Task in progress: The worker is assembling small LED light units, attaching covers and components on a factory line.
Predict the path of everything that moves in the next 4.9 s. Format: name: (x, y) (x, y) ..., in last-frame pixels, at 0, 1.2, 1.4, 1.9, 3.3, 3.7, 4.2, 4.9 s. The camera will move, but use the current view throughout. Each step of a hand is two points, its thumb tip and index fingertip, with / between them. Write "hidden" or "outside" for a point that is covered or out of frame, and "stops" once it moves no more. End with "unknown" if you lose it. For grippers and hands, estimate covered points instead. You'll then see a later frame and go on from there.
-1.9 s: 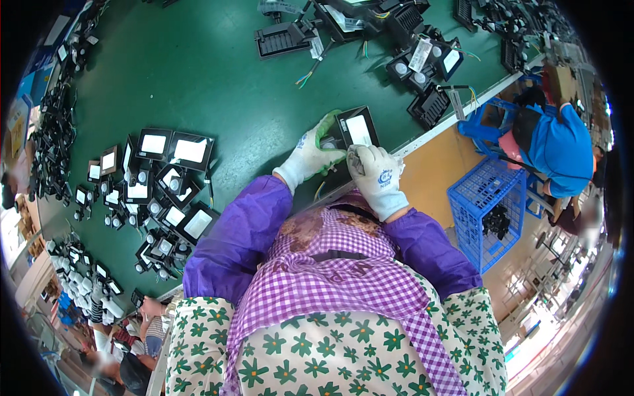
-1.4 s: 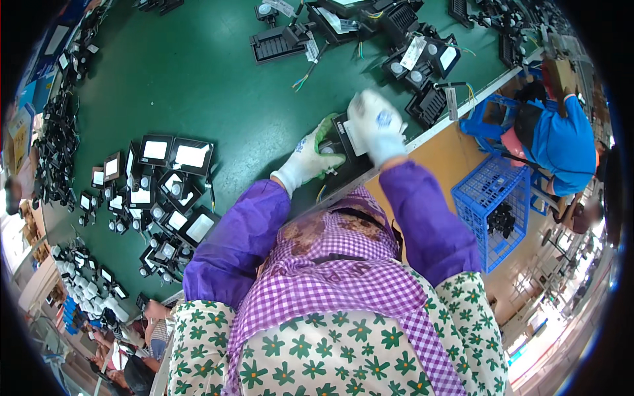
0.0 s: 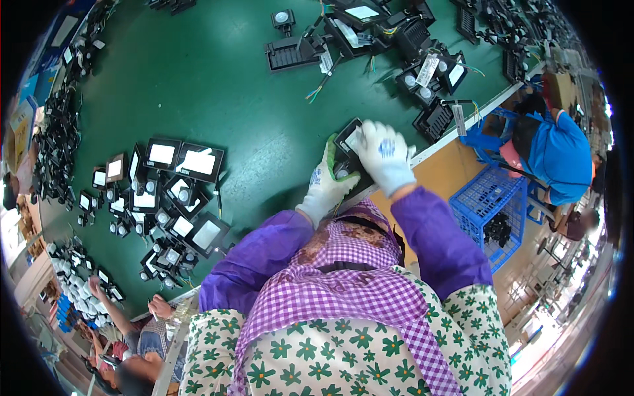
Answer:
black LED floodlight with sensor: (354, 145) (354, 150) (360, 147) (359, 148) (361, 148) (360, 146) (344, 142) (156, 143)
white wiping cloth: (372, 148) (367, 131) (372, 106) (373, 135) (370, 139) (379, 111) (384, 143) (388, 156)
left hand: (357, 177)/(334, 137) (367, 179)/(336, 142) (365, 177)/(332, 140) (364, 176)/(333, 137) (366, 173)/(335, 137) (363, 173)/(338, 137) (344, 170)/(318, 136) (155, 159)/(145, 157)
right hand: (357, 132)/(365, 131) (349, 110)/(358, 111) (356, 94)/(365, 95) (360, 121)/(364, 118) (361, 122)/(370, 121) (370, 91)/(377, 94) (385, 117)/(389, 121) (386, 122)/(392, 125)

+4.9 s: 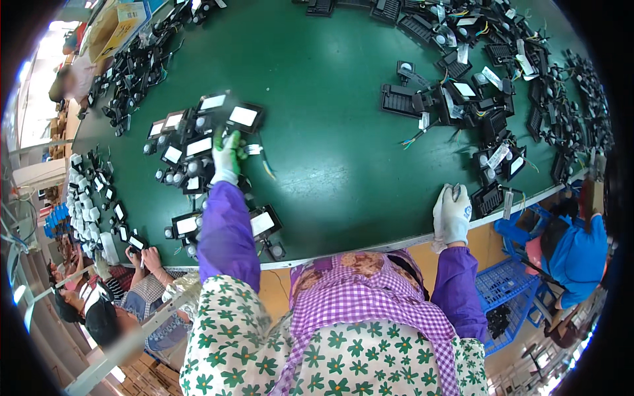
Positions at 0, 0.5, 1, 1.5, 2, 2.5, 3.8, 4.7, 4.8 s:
black LED floodlight with sensor: (242, 119) (230, 112) stops
black LED floodlight with sensor: (401, 100) (401, 100) (416, 134) (406, 160) (409, 162) (414, 193) (419, 201) (414, 201) (420, 203)
white wiping cloth: (440, 218) (436, 213) (434, 211) (426, 179) (434, 190) (445, 206) (432, 181) (420, 202) (434, 184)
left hand: (235, 133)/(222, 126) (340, 89)/(335, 60) (387, 147)/(375, 120) (403, 198)/(407, 179) (381, 207)/(397, 191) (389, 171)/(387, 170) (403, 222)/(403, 174) (407, 222)/(412, 181) (409, 222)/(413, 182)
right hand: (449, 188)/(452, 193) (446, 191)/(450, 195) (442, 192)/(447, 195) (420, 162)/(425, 160) (438, 167)/(442, 165) (444, 193)/(456, 191) (427, 168)/(432, 170) (410, 184)/(416, 185) (423, 173)/(427, 175)

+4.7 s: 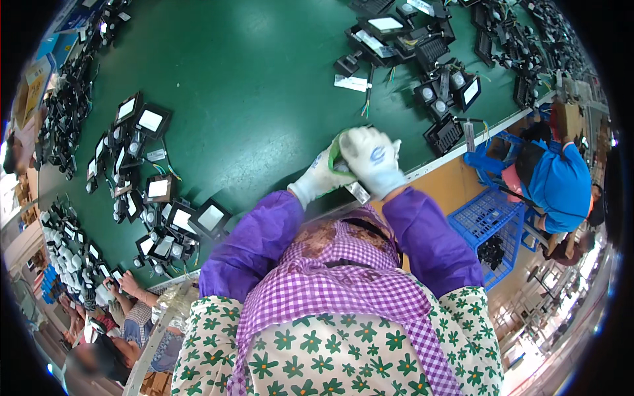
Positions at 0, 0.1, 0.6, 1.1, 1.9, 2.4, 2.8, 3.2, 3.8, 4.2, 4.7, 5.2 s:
black LED floodlight with sensor: (357, 155) (364, 156) (362, 150) (364, 149) (368, 152) (369, 156) (370, 155) (371, 155) (350, 147) stops
white wiping cloth: (366, 154) (377, 132) (371, 162) (378, 157) (377, 184) (384, 136) (387, 149) (386, 144) (398, 130) (366, 168) (380, 182) (382, 172)
left hand: (357, 179)/(352, 134) (359, 178)/(354, 135) (359, 179)/(353, 135) (357, 179)/(351, 132) (356, 181)/(344, 137) (360, 182)/(350, 138) (360, 182)/(352, 137) (360, 182)/(354, 135) (334, 171)/(332, 125) stops
right hand: (349, 137)/(357, 137) (361, 123)/(367, 124) (357, 152)/(362, 150) (364, 138)/(370, 138) (379, 163)/(385, 167) (372, 123)/(381, 124) (377, 134)/(384, 135) (381, 135)/(387, 134) (387, 113)/(398, 111) (356, 155)/(364, 153) (372, 155)/(375, 156) (369, 142)/(372, 144)

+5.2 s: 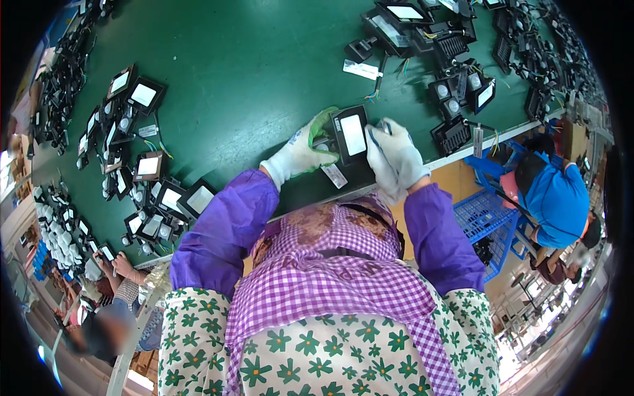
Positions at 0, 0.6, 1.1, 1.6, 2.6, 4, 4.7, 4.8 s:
black LED floodlight with sensor: (350, 136) (350, 135) (352, 137) (352, 136) (175, 110) stops
black LED floodlight with sensor: (388, 33) (388, 33) (388, 33) (388, 33) (388, 33) (357, 123) (349, 134) (351, 132)
white wiping cloth: (382, 163) (375, 165) (372, 164) (383, 160) (376, 152) (371, 134) (369, 127) (369, 122)
left hand: (334, 160)/(335, 111) (335, 161)/(336, 113) (334, 160)/(338, 112) (332, 159)/(333, 114) (360, 71)/(344, 34) (340, 145)/(318, 123) (342, 154)/(340, 112) (345, 153)/(343, 110)
right hand: (372, 132)/(374, 134) (370, 144)/(374, 146) (366, 142)/(372, 144) (375, 148)/(382, 146) (377, 133)/(384, 132) (365, 117)/(373, 115) (342, 114)/(349, 112) (350, 107)/(358, 107)

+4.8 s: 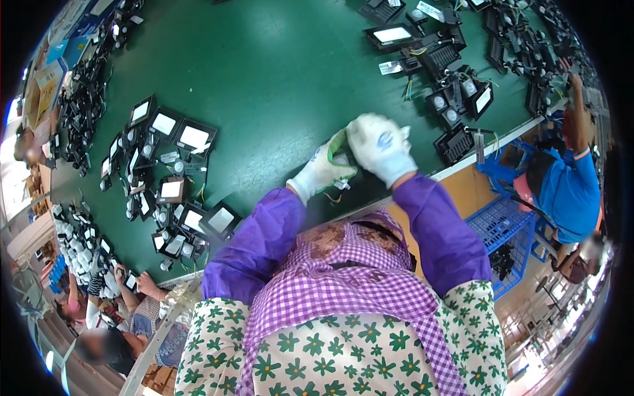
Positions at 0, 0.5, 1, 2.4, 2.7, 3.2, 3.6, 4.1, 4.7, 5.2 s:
black LED floodlight with sensor: (357, 151) (361, 150) (369, 147) (367, 141) (358, 151) (237, 138) (224, 131) stops
black LED floodlight with sensor: (391, 36) (391, 36) (391, 36) (391, 36) (391, 36) (391, 36) (387, 36) (383, 139) (371, 148) (364, 145)
white wiping cloth: (374, 141) (376, 139) (391, 168) (383, 161) (378, 136) (409, 159) (403, 163) (412, 158) (374, 155) (372, 154)
left hand: (355, 172)/(350, 132) (354, 171)/(352, 134) (358, 172)/(353, 129) (357, 174)/(349, 133) (360, 176)/(351, 136) (231, 162)/(211, 134) (411, 71)/(390, 56) (357, 164)/(354, 148) (329, 173)/(330, 152) (347, 168)/(328, 131)
right hand: (355, 128)/(363, 127) (356, 124)/(365, 127) (382, 144)/(387, 149) (367, 134)/(377, 139) (350, 122)/(358, 122) (406, 148)/(414, 145) (397, 153)/(406, 147) (412, 141)/(416, 143) (370, 139)/(378, 139) (364, 146)/(375, 139)

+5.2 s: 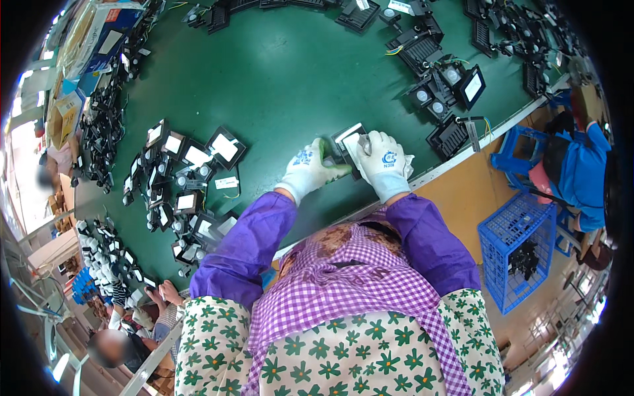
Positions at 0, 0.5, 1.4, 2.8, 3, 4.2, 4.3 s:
black LED floodlight with sensor: (353, 148) (357, 156) (344, 152) (360, 148) (360, 149) (341, 123) (351, 125)
white wiping cloth: (369, 156) (373, 137) (363, 123) (374, 156) (366, 135) (406, 178) (401, 179)
left hand: (344, 172)/(324, 139) (347, 173)/(347, 135) (349, 178)/(345, 142) (352, 175)/(350, 134) (349, 168)/(347, 132) (343, 147)/(311, 109) (355, 147)/(322, 107)
right hand: (360, 150)/(370, 142) (359, 124)/(365, 125) (330, 123)/(335, 120) (356, 140)/(363, 140) (356, 122)/(365, 122) (409, 142)/(411, 144) (407, 141)/(408, 144)

